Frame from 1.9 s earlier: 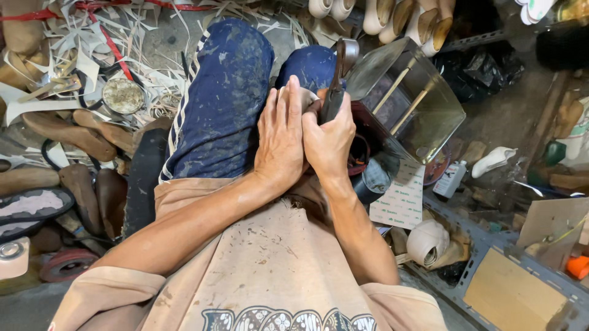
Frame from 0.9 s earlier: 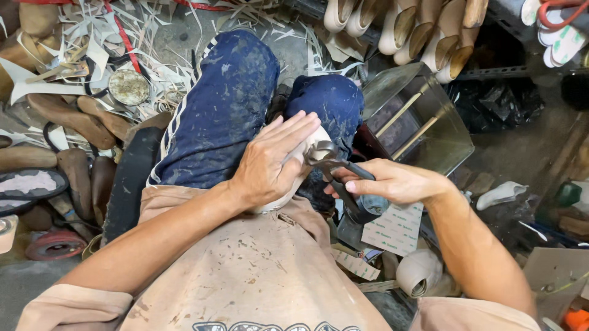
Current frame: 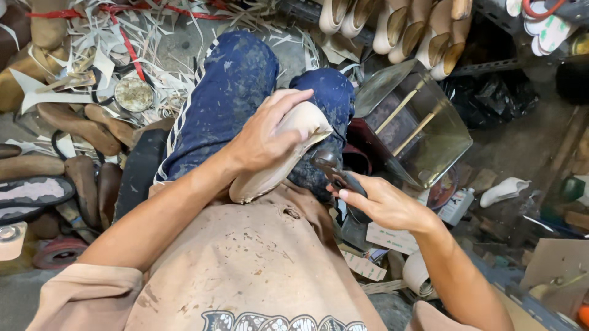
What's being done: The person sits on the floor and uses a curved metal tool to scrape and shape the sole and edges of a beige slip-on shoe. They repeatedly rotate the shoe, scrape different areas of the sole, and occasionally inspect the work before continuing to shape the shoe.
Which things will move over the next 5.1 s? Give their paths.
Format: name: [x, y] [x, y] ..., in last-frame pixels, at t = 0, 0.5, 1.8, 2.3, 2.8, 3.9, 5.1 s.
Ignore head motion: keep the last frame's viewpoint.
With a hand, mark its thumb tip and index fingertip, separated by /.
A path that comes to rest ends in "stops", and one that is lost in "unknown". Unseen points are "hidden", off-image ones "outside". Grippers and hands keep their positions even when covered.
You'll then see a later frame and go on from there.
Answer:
beige slip-on shoe on a wooden last: [283, 152] [291, 152] [300, 139] [297, 132] [296, 132] [309, 135] [307, 138]
black-handled metal pincers: [342, 180] [338, 184] [337, 164] [339, 156] [326, 170] [350, 157] [331, 176]
left hand: [307, 137]/[314, 92] [311, 104]/[324, 109] [303, 144]/[306, 110] [305, 142]/[309, 110] [303, 138]/[310, 114] [312, 143]/[323, 119] [311, 143]/[319, 118]
right hand: [340, 191]/[329, 183] [339, 192]/[311, 187] [368, 173]/[356, 154] [355, 170]/[351, 156] [331, 186]/[333, 170] [360, 171]/[351, 171] [336, 192]/[335, 176]

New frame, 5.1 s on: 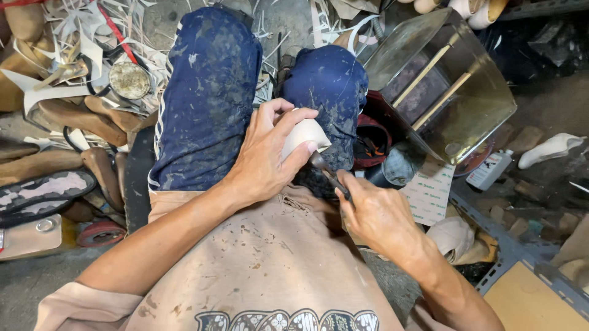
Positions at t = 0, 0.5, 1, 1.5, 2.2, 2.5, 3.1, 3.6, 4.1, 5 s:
beige slip-on shoe on a wooden last: [302, 141] [303, 143] [301, 136] [288, 125] [285, 132] [285, 132] [273, 147] [272, 147] [277, 114] [276, 115]
black-handled metal pincers: [333, 179] [336, 181] [293, 199] [293, 199] [293, 199] [293, 199] [293, 199] [293, 199] [293, 199] hidden
cobbler's hammer with curved head and wooden handle: hidden hidden outside outside [323, 125] [360, 108] [360, 172] [346, 168] [403, 162] [270, 202]
left hand: [307, 147]/[315, 115] [307, 148]/[315, 115] [315, 144]/[309, 110] [306, 133]/[280, 80] [305, 141]/[267, 77] [303, 138]/[266, 75] [300, 125]/[291, 85] [294, 125]/[288, 84] [312, 115]/[298, 54] [284, 157]/[278, 54]
right hand: [341, 195]/[339, 175] [331, 192]/[330, 203] [376, 115]/[370, 88] outside [325, 137]/[346, 140] [349, 112]/[353, 141] [339, 165]/[345, 146] [320, 156]/[326, 143] [390, 158]/[396, 142] [272, 200]/[278, 188]

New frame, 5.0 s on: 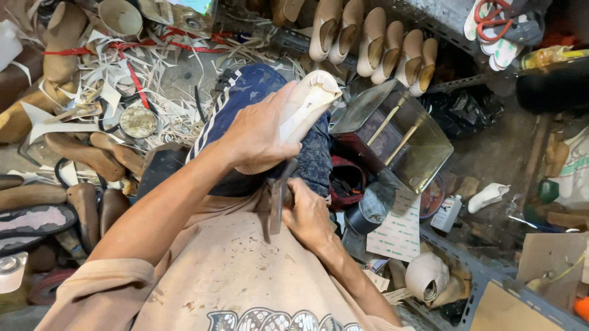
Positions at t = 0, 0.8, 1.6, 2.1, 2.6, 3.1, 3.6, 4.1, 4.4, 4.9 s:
beige slip-on shoe on a wooden last: [293, 120] [275, 125] [272, 126] [274, 126] [276, 126] [278, 127] [283, 127] [315, 131] [309, 130] [305, 127]
cobbler's hammer with curved head and wooden handle: [282, 195] [467, 158] [374, 134] [383, 152] [367, 130] [372, 139] [383, 141] [413, 118] [391, 93] [390, 107]
left hand: [298, 149]/[295, 80] [309, 147]/[293, 112] [307, 146]/[294, 109] [321, 147]/[306, 103] [324, 136]/[308, 99] [322, 139]/[311, 79] [329, 138]/[311, 80] [330, 139]/[315, 102] [326, 140]/[313, 103] [323, 135]/[307, 101]
right hand: [278, 202]/[284, 190] [470, 193]/[469, 180] [351, 136]/[355, 136] [366, 158]/[366, 150] [347, 140]/[350, 141] [354, 144]/[357, 146] [362, 151]/[361, 156] [384, 136]/[379, 137] [361, 120]/[353, 106] [365, 124]/[366, 140]

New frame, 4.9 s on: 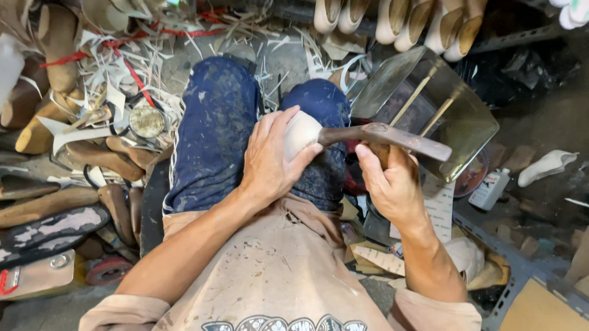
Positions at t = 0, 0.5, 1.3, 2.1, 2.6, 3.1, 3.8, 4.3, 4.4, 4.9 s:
beige slip-on shoe on a wooden last: [296, 140] [281, 167] [278, 164] [274, 163] [272, 162] [222, 205] [118, 182] [96, 157] [126, 163] [266, 160]
black-handled metal pincers: hidden hidden hidden hidden hidden hidden [258, 132] [275, 108] [284, 105] [379, 135]
cobbler's hammer with curved head and wooden handle: [382, 143] [329, 153] [322, 170] [389, 201] [408, 178] outside outside stops
left hand: [317, 150]/[298, 107] [300, 132]/[289, 98] [303, 156]/[287, 98] [320, 165]/[309, 106] [315, 166]/[308, 107] [193, 167]/[222, 106] [75, 185]/[112, 143] [61, 151]/[114, 116] [123, 140]/[133, 97] [281, 133]/[277, 94]
right hand: [364, 140]/[367, 158] [309, 144]/[318, 144] [308, 165]/[313, 160] [362, 191]/[373, 186] [390, 172]/[374, 201] outside [254, 115]/[261, 119] [277, 106]/[284, 112] [286, 91]/[291, 101] [363, 172]/[367, 150]

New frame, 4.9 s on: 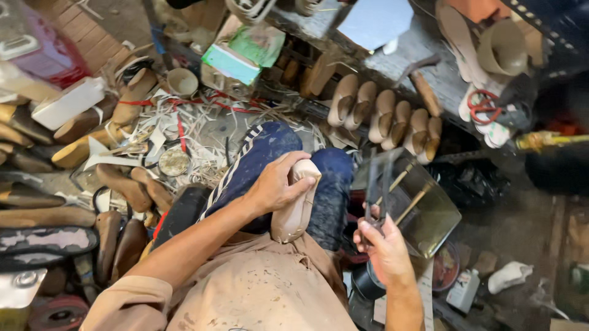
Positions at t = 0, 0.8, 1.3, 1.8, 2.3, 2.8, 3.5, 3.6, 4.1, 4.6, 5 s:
beige slip-on shoe on a wooden last: [294, 200] [294, 213] [314, 227] [306, 228] [281, 186] [284, 191] [280, 194] stops
black-handled metal pincers: [375, 198] [383, 268] [343, 264] [349, 260] [327, 234] [303, 247] [302, 229] [303, 227] [304, 216] [302, 229] [301, 244]
left hand: [310, 181]/[309, 157] [306, 180]/[313, 148] [315, 251]/[329, 213] [302, 261]/[272, 224] [251, 151]/[269, 150] [274, 151]/[286, 140] [273, 150]/[294, 161] [270, 147]/[292, 157] [273, 145]/[291, 161] [275, 195]/[283, 177] [275, 210]/[286, 179]
right hand: [363, 225]/[366, 209] [398, 251]/[368, 240] [340, 254]/[336, 242] [361, 248]/[335, 241] [315, 251]/[310, 232] [305, 247]/[275, 237] [305, 245]/[304, 230] [302, 240]/[301, 223] [327, 224]/[326, 221] [311, 239]/[316, 230] [302, 243]/[275, 237]

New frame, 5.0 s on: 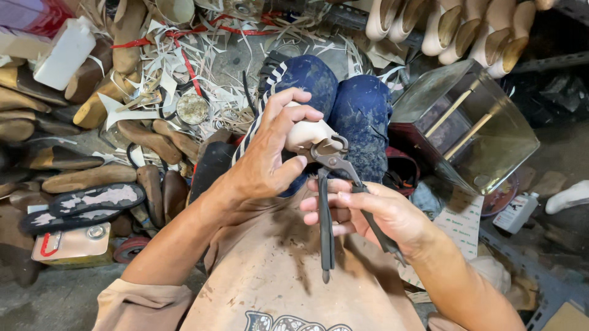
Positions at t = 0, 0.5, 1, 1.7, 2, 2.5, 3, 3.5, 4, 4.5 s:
beige slip-on shoe on a wooden last: [308, 133] [303, 140] [299, 142] [295, 133] [302, 131] [308, 130] [304, 132] [303, 137] [313, 118] [354, 128]
black-handled metal pincers: [341, 198] [332, 192] [319, 190] [304, 182] [308, 168] [314, 165] [310, 175] [301, 173] [458, 146] [356, 232]
left hand: [306, 158]/[319, 117] [304, 158]/[306, 129] [282, 167]/[297, 132] [276, 144]/[274, 108] [283, 144]/[288, 111] [291, 146]/[295, 115] [295, 153]/[299, 124] [290, 158]/[287, 123] [275, 113]/[268, 87] [320, 109]/[320, 94]
right hand: [342, 198]/[308, 189] [327, 200]/[326, 214] [321, 202]/[326, 197] [311, 197]/[309, 184] [313, 183]/[301, 179] [327, 178]/[326, 168] [317, 187]/[317, 175] [306, 186]/[309, 183] [428, 167]/[428, 151] outside

